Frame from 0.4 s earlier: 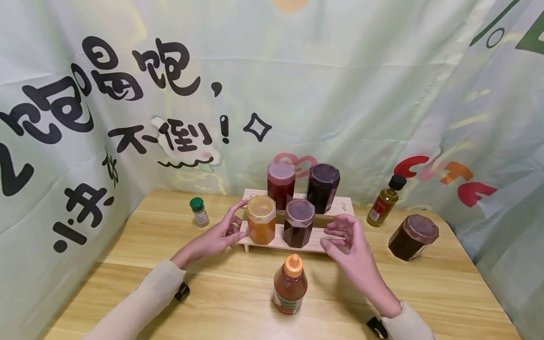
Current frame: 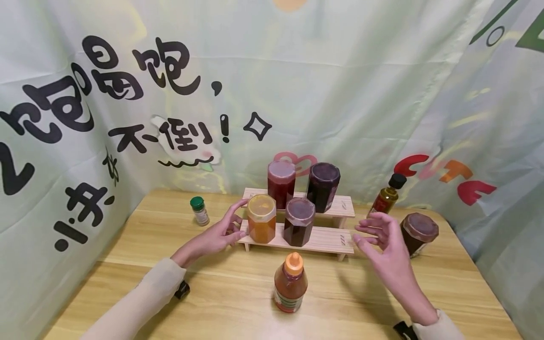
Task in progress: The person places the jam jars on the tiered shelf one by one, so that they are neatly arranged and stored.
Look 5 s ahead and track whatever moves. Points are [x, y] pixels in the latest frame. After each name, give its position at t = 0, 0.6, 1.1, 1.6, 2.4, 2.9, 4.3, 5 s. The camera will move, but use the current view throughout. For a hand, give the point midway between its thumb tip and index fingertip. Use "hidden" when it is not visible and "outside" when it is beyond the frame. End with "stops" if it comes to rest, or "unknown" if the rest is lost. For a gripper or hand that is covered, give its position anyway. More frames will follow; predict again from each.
dark brown jam jar: [416, 235] [416, 235] [416, 235] [413, 236] [413, 237] [405, 235] [359, 234] [344, 230]
right hand: [368, 226] [425, 226] [434, 230] [426, 230] [426, 232] [419, 233] [372, 231] [355, 227]

